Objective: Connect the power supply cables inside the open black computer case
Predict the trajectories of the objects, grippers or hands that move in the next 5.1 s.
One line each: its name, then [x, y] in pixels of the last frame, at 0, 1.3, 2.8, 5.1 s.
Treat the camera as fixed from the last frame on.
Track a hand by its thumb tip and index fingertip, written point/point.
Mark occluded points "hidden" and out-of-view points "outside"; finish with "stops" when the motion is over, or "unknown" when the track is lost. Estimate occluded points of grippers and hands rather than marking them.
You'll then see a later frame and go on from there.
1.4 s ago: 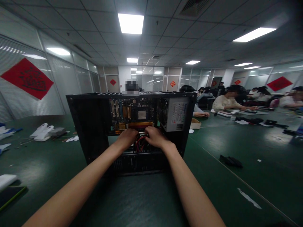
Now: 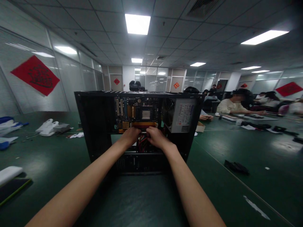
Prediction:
open black computer case: [140, 132] [140, 132] [144, 135] [128, 140]
left hand: [140, 135]/[141, 136] [141, 134]/[142, 136] [138, 142]/[136, 149] unknown
right hand: [150, 137]/[147, 137] [150, 136]/[148, 136] [151, 137]/[155, 140] [114, 172]/[116, 171]

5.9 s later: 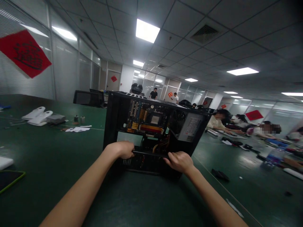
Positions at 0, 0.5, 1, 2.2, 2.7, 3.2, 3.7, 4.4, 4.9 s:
multicolored power cable bundle: [161, 147] [148, 150] [149, 154] [172, 141] [168, 139] [159, 134] [150, 143] [150, 147] [150, 147]
left hand: [134, 157]/[131, 156] [136, 162]/[134, 161] [136, 163]/[133, 163] [165, 142]/[164, 139] [161, 137]/[163, 121] [153, 130]/[156, 127] [145, 135]/[149, 133] [148, 139]/[152, 140] [148, 140]/[150, 140]
right hand: [165, 157]/[171, 158] [148, 156]/[145, 156] [153, 163]/[153, 162] [174, 125]/[173, 135] [167, 126]/[163, 135] [164, 127]/[161, 118] [160, 135]/[156, 133] [158, 141]/[156, 139] [157, 142]/[156, 140]

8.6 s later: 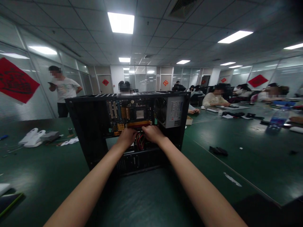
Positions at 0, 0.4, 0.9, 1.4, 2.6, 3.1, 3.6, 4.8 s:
open black computer case: [133, 132] [133, 132] [133, 132] [135, 137] hidden hidden [124, 146] [129, 137]
multicolored power cable bundle: [140, 140] [140, 140] [141, 139] [144, 140] hidden hidden hidden [124, 146]
left hand: [137, 134]/[138, 135] [137, 133]/[137, 135] [136, 134]/[137, 135] [129, 146]/[128, 152] unknown
right hand: [144, 134]/[144, 132] [147, 133]/[145, 134] [146, 131]/[146, 132] [160, 150]/[164, 150] unknown

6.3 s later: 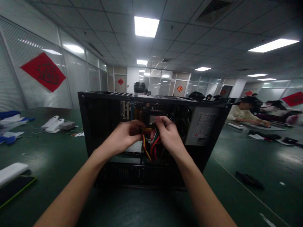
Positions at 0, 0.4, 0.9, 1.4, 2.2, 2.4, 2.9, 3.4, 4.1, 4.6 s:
multicolored power cable bundle: [151, 143] [163, 142] [159, 141] [149, 147] [149, 151] stops
left hand: [144, 137]/[149, 128] [155, 131]/[162, 126] [152, 131]/[156, 127] [148, 140]/[153, 140] [146, 141]/[146, 142] [145, 140]/[145, 141] [146, 141]/[145, 141] [145, 141]/[146, 141] [147, 141]/[148, 143] [148, 141]/[149, 142]
right hand: [156, 117]/[153, 123] [165, 113]/[161, 124] [167, 118]/[159, 121] [160, 138]/[156, 138] [156, 146]/[154, 143] [157, 145]/[153, 143] [154, 140]/[151, 139] [156, 141]/[151, 141] [156, 140]/[153, 139] [159, 143]/[155, 143]

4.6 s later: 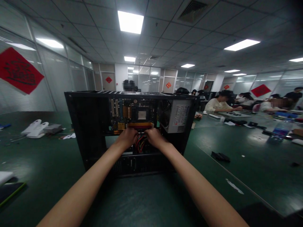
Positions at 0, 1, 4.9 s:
left hand: [138, 135]/[139, 136] [130, 136]/[128, 141] unknown
right hand: [148, 136]/[145, 136] [158, 154]/[163, 154] [116, 196]/[123, 187]

